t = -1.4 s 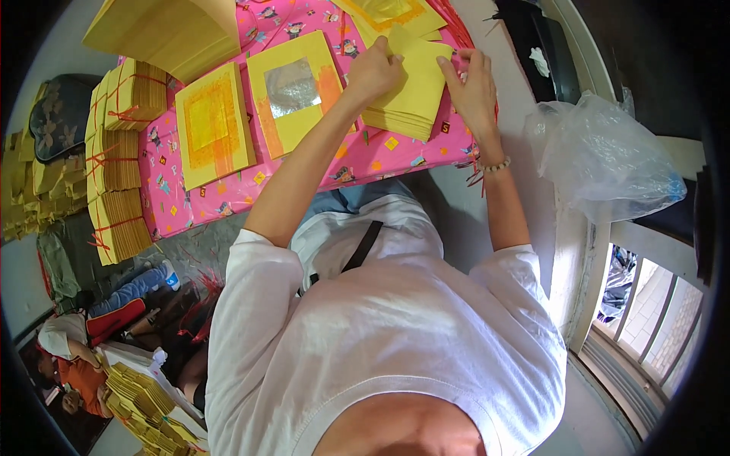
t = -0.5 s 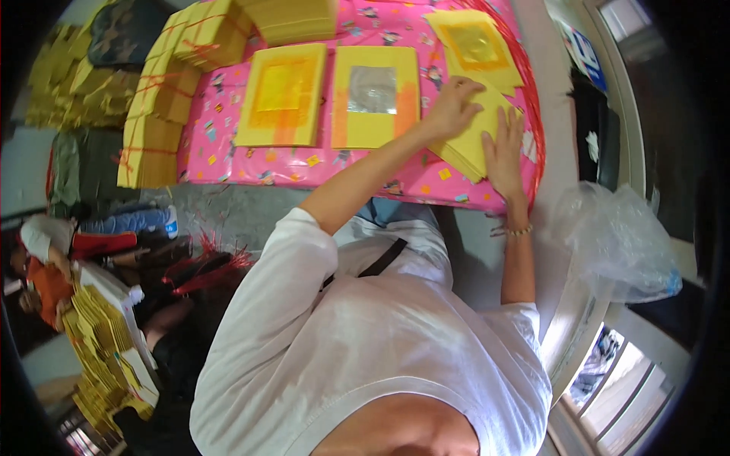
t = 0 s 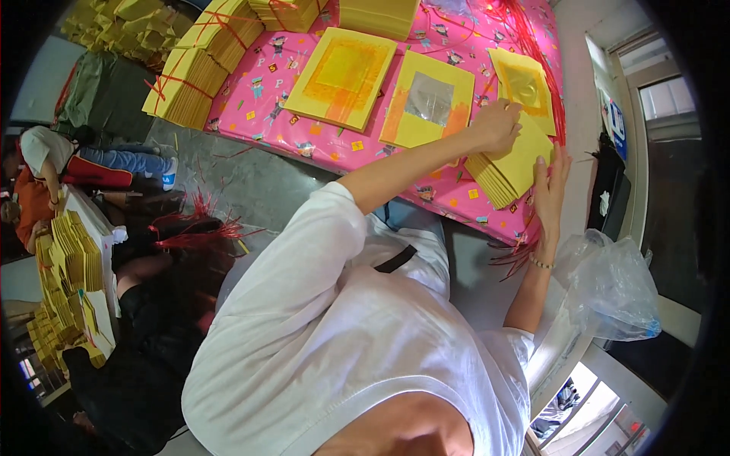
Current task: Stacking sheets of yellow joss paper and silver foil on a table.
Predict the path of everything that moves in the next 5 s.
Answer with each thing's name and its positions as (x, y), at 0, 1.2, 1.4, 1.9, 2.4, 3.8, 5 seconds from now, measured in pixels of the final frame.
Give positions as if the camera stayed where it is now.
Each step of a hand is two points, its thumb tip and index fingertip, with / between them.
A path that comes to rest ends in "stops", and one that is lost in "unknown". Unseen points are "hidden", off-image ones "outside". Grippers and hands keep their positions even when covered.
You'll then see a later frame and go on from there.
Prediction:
bunch of yellow joss paper with gold foil: (341, 75) (350, 72) (351, 73) (350, 73) (354, 67) (366, 76) (405, 90)
left hand: (518, 130)/(517, 110) (322, 114)/(324, 109) (323, 114)/(324, 109) (323, 111)/(321, 107) (331, 111)/(332, 93) (350, 85)/(347, 63) (386, 67)/(396, 67)
right hand: (542, 160)/(557, 144) (359, 120)/(366, 118) (359, 117)/(366, 120) (358, 114)/(367, 120) (357, 102)/(364, 102) (366, 95)/(378, 65) (407, 99)/(407, 80)

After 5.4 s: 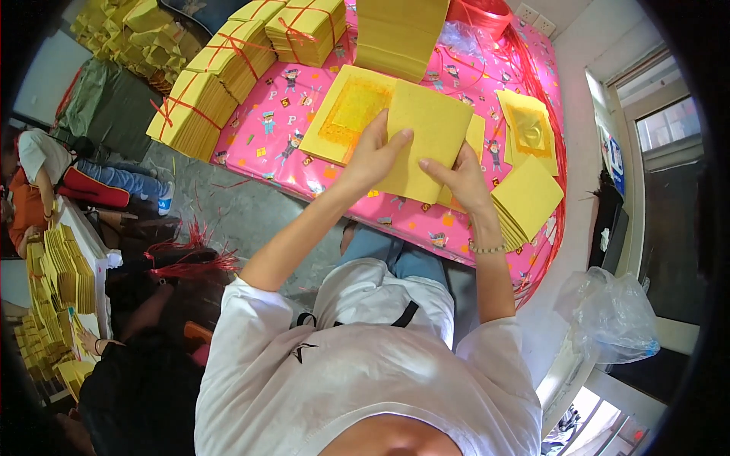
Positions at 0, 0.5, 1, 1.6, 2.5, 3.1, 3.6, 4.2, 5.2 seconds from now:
bunch of yellow joss paper with gold foil: (422, 141) (435, 160) (425, 174) (415, 171) (387, 150) (379, 199) (258, 153) (260, 137) (261, 138)
left hand: (411, 130)/(414, 114) (412, 153)/(411, 131) (404, 158)/(406, 137) (395, 153)/(398, 135) (367, 139)/(365, 120) (362, 185)/(363, 163) (244, 153)/(248, 146) (244, 136)/(238, 133) (332, 158)/(330, 135)
right hand: (424, 159)/(429, 134) (452, 151)/(445, 140) (453, 153)/(446, 143) (428, 171)/(422, 168) (404, 197)/(401, 193) (414, 168)/(409, 176) (373, 169)/(378, 148) (366, 164)/(373, 157) (369, 156)/(373, 156)

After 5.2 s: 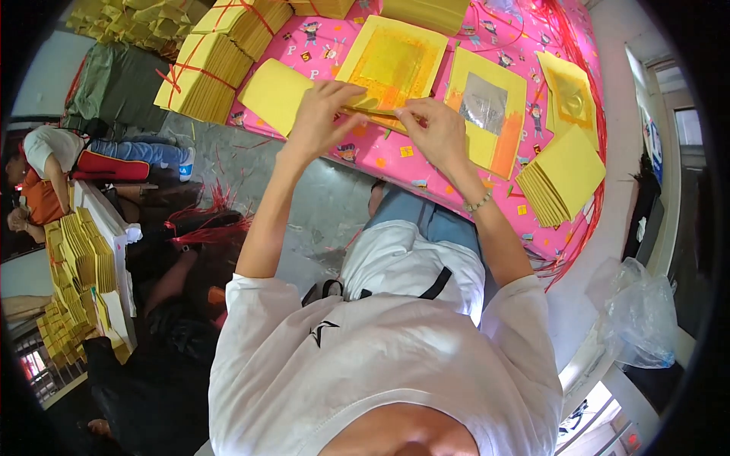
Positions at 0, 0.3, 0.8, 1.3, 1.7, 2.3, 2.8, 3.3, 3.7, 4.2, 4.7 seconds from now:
bunch of yellow joss paper with gold foil: (391, 66) (393, 63) (416, 78) (431, 108) (430, 110) (434, 111) (435, 118) (439, 129) (429, 140) (417, 142) (413, 134)
left hand: (361, 115)/(359, 90) (366, 104)/(377, 90) (379, 101)/(393, 89) (409, 100)/(404, 73) (418, 93)/(420, 85) (422, 100)/(424, 92) (423, 108)/(422, 90) (422, 123)/(421, 101) (413, 128)/(414, 103) (408, 128)/(409, 106) (401, 122)/(402, 101)
right hand: (404, 113)/(407, 114) (400, 108)/(410, 97) (413, 115)/(436, 64) (436, 109)/(441, 89) (448, 100)/(441, 91) (453, 104)/(446, 94) (445, 118)/(445, 100) (465, 112)/(459, 103) (476, 110)/(457, 103) (448, 140)/(433, 143) (441, 141)/(428, 150)

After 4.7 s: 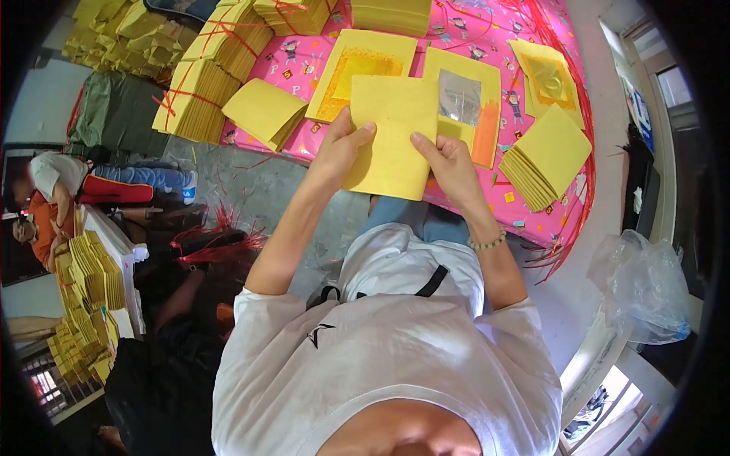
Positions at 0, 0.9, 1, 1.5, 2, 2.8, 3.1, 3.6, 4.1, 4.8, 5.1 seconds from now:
bunch of yellow joss paper with gold foil: (391, 135) (375, 119) (366, 112) (363, 155) (250, 93) (267, 109) (267, 111) (266, 112) (256, 111) stops
bunch of yellow joss paper with gold foil: (356, 68) (356, 68) (356, 68) (356, 68) (356, 68) (356, 68) (356, 68) (356, 68) (334, 86) (341, 84) (340, 83)
left hand: (374, 123)/(374, 104) (357, 110)/(353, 88) (348, 109)/(342, 86) (352, 152)/(347, 129) (240, 95)/(242, 87) (259, 110)/(253, 110) (259, 110)/(245, 113) (261, 114)/(228, 117) (339, 121)/(337, 105) (344, 119)/(341, 110) (344, 117)/(340, 110)
right hand: (414, 136)/(404, 147) (404, 153)/(396, 151) (403, 154)/(395, 151) (404, 118)/(398, 130) (394, 136)/(387, 132) (385, 135)/(387, 113) (386, 134)/(388, 114) (385, 123)/(390, 118) stops

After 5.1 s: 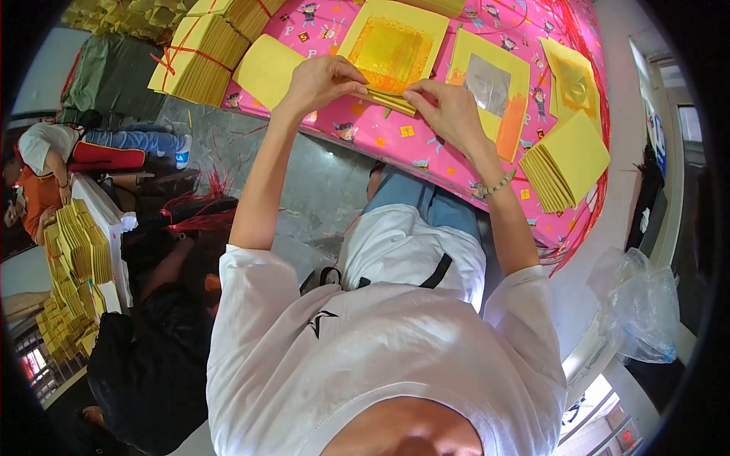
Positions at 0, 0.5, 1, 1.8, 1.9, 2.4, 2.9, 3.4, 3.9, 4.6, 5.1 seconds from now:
bunch of yellow joss paper with gold foil: (391, 50) (391, 50) (391, 49) (396, 42) (400, 35) (431, 54) (441, 82) (441, 91) (442, 94) (446, 95) (459, 103)
left hand: (363, 89)/(360, 81) (363, 91)/(359, 81) (367, 86)/(364, 79) (365, 72)/(377, 58) (362, 65)/(374, 51) (403, 85)/(414, 82) (423, 86)/(417, 56) (426, 66)/(434, 65) (427, 64)/(434, 71) (433, 79)/(432, 66) (433, 94)/(431, 74)
right hand: (411, 97)/(417, 95) (410, 100)/(416, 93) (410, 100)/(413, 88) (417, 77)/(433, 52) (419, 80)/(451, 50) (415, 102)/(438, 54) (437, 101)/(448, 70) (453, 89)/(447, 78) (456, 87)/(445, 82) (450, 98)/(451, 84) (462, 113)/(460, 96)

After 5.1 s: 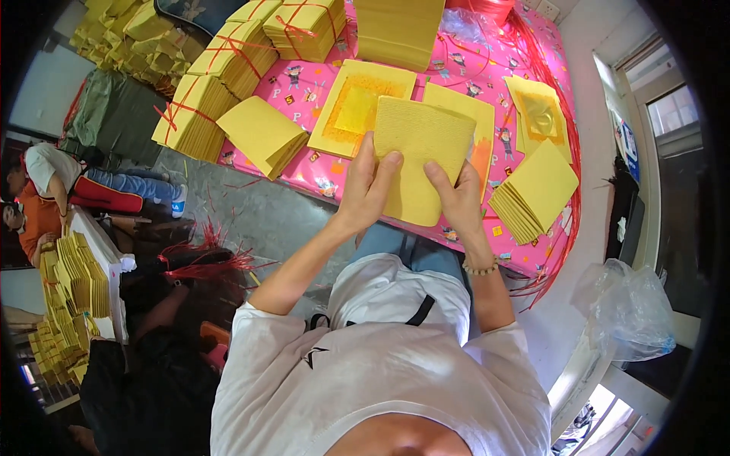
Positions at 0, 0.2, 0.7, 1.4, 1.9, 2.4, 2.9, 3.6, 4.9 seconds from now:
bunch of yellow joss paper with gold foil: (261, 133) (261, 133) (261, 133) (261, 133) (261, 133) (261, 133) (261, 133) (248, 128) (286, 159)
bunch of yellow joss paper with gold foil: (420, 157) (417, 160) (406, 174) (388, 174) (373, 157) (384, 186) (345, 201) (253, 202) (267, 134)
left hand: (397, 152)/(396, 134) (394, 151)/(393, 130) (387, 159)/(388, 139) (371, 158)/(374, 141) (353, 145)/(354, 127) (361, 177)/(359, 155) (325, 195)/(326, 177) (234, 208)/(237, 196) (253, 136)/(252, 135)
right hand: (425, 166)/(424, 150) (426, 163)/(421, 152) (446, 147)/(437, 145) (411, 178)/(405, 174) (401, 191)/(396, 187) (426, 152)/(419, 153) (389, 123)/(382, 120) (285, 139)/(286, 120) (313, 145)/(311, 122)

